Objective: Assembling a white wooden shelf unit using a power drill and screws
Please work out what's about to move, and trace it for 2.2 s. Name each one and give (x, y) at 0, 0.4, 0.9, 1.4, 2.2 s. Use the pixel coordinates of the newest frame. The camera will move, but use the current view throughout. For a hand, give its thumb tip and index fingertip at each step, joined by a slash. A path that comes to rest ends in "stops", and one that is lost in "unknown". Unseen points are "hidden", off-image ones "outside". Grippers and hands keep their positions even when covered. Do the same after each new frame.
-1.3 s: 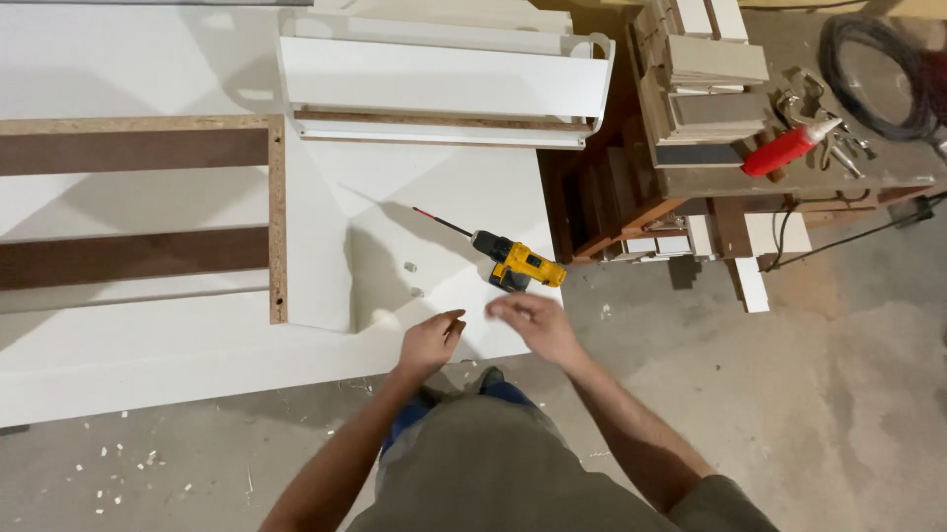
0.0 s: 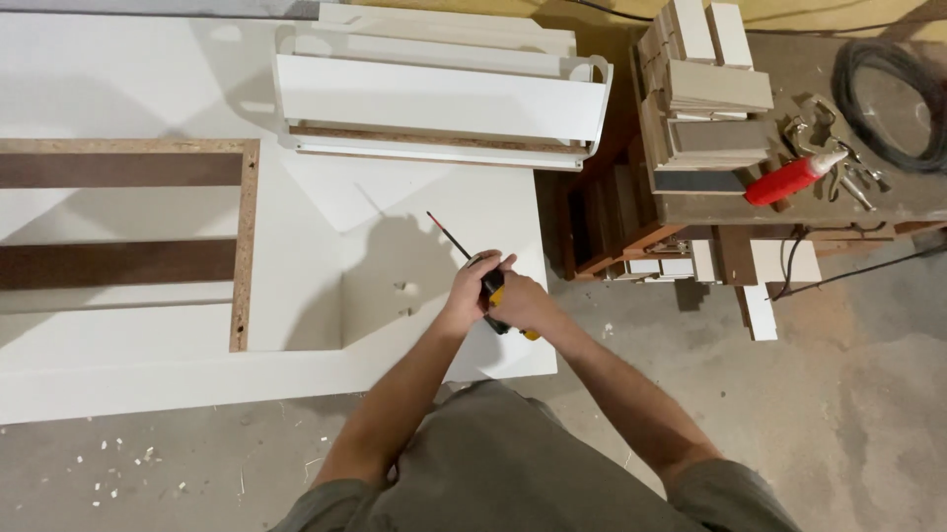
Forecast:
long red-tipped driver bit: (448, 235) (440, 235) (445, 227) (442, 293) outside
left hand: (499, 259)/(501, 253) (494, 261)/(495, 244) (483, 243)/(478, 256) (438, 291)/(453, 293) outside
right hand: (479, 313)/(494, 290) (479, 313)/(496, 292) (487, 312)/(502, 294) (477, 302)/(503, 273) outside

